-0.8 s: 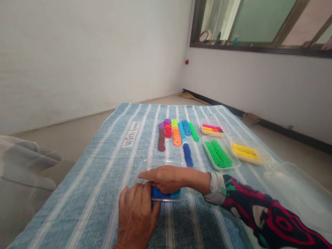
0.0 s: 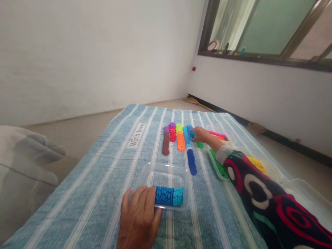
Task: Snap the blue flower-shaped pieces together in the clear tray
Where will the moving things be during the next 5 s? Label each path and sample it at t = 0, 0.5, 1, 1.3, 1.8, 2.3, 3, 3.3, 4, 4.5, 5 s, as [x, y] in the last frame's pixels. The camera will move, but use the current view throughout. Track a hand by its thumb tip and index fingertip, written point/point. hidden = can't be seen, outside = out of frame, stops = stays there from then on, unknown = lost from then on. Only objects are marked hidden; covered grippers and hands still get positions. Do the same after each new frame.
blue flower pieces: [192, 136] [192, 136] [192, 135] [192, 135] [192, 133] [192, 134] [146, 184] [147, 185] [145, 191] [149, 192] hidden
left hand: [156, 202]/[157, 190] [155, 202]/[158, 190] [155, 203]/[158, 191] [155, 202]/[159, 191] [155, 202]/[159, 190] [156, 202]/[159, 190] [158, 204]/[160, 192] [157, 204]/[160, 191] [158, 206]/[160, 197] [158, 203]/[155, 194] [154, 202]/[152, 190]
right hand: [194, 139]/[191, 132] [193, 141]/[191, 134] [193, 141]/[191, 134] [193, 141]/[191, 134] [194, 138]/[191, 133] [195, 137]/[193, 134] [152, 185]/[151, 184] [152, 187]/[149, 191] [152, 188]/[144, 194] [154, 188]/[139, 188] [153, 188]/[142, 188]

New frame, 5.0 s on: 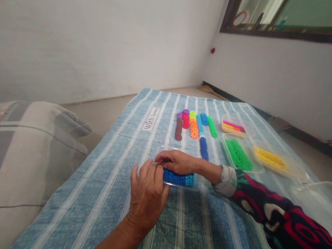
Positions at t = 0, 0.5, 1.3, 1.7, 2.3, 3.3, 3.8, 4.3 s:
blue flower pieces: [205, 122] [205, 122] [205, 119] [204, 120] [204, 120] [159, 157] [157, 166] [159, 170]
right hand: [165, 167]/[155, 165] [165, 166]/[155, 166] [206, 123]/[203, 118] [205, 125]/[204, 120] [206, 125]/[205, 120] [163, 158]/[164, 157] [164, 161]/[158, 165] [163, 163]/[155, 168]

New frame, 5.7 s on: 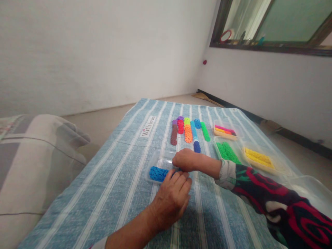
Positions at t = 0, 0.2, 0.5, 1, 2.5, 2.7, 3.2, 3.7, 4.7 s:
light blue flower piece: hidden hidden [183, 170] [187, 175] [187, 175] [187, 181] [184, 181] [185, 179] hidden
left hand: [188, 193]/[193, 183] [187, 189]/[193, 184] [185, 189]/[191, 185] [186, 188]/[190, 186] [184, 188]/[190, 182] [184, 186]/[190, 180] [182, 187]/[185, 181] [181, 188]/[185, 185] [167, 182]/[168, 172]

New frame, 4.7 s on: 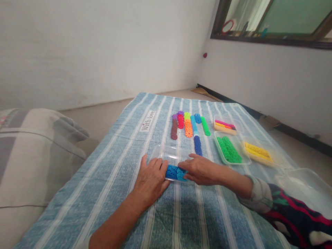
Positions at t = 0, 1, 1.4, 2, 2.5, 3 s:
clear plastic tray: [169, 164] [167, 162] [169, 162] [163, 159] [162, 158] [160, 156]
row of dark and light blue flower pieces: [170, 172] [169, 171] [168, 170] [162, 165] [159, 163] [156, 161]
light blue flower piece: hidden hidden [186, 172] [175, 168] [170, 167] [168, 167]
left hand: [168, 175]/[169, 166] [164, 175]/[168, 164] [161, 174]/[166, 163] [151, 169]/[159, 158] [146, 164]/[155, 154] [141, 159]/[153, 151]
right hand: [184, 178]/[181, 172] [179, 176]/[178, 169] [190, 167]/[187, 163] [200, 168]/[195, 167] [193, 172]/[192, 177] [193, 171]/[190, 176]

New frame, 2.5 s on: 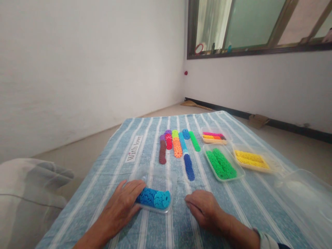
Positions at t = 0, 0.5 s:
left hand: [136, 202]/[147, 187] [130, 198]/[143, 185]

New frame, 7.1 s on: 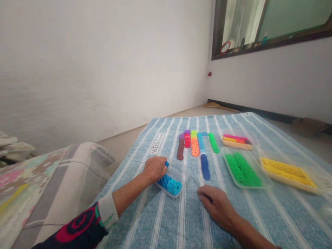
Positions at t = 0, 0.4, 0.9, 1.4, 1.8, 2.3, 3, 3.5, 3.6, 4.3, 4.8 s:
clear plastic tray: [169, 178] [169, 178] [169, 178] [169, 178] [169, 178] [169, 178] [169, 178] [173, 177] [173, 177] [174, 180] [176, 182]
small bunch of blue flower pieces: [166, 164] [166, 165] [167, 168] [172, 173] [172, 173] [167, 169] [166, 165] [165, 165] [166, 165] [165, 167] [166, 168]
left hand: [164, 166]/[164, 166] [164, 166]/[164, 166] [166, 166]/[163, 166] [173, 175]/[171, 172] [172, 174]/[171, 171] [166, 165]/[165, 167] [163, 164]/[162, 163] [162, 163]/[160, 150] [163, 163]/[161, 152] [162, 165]/[161, 156] [163, 167]/[162, 158]
right hand: [201, 196]/[197, 198] [201, 196]/[197, 198] [201, 196]/[197, 198] [202, 195]/[198, 198] [202, 196]/[197, 198] [202, 196]/[198, 198] [201, 194]/[199, 196] [202, 193]/[200, 196] [202, 193]/[200, 196] [205, 132]/[202, 131] [203, 133]/[204, 131]

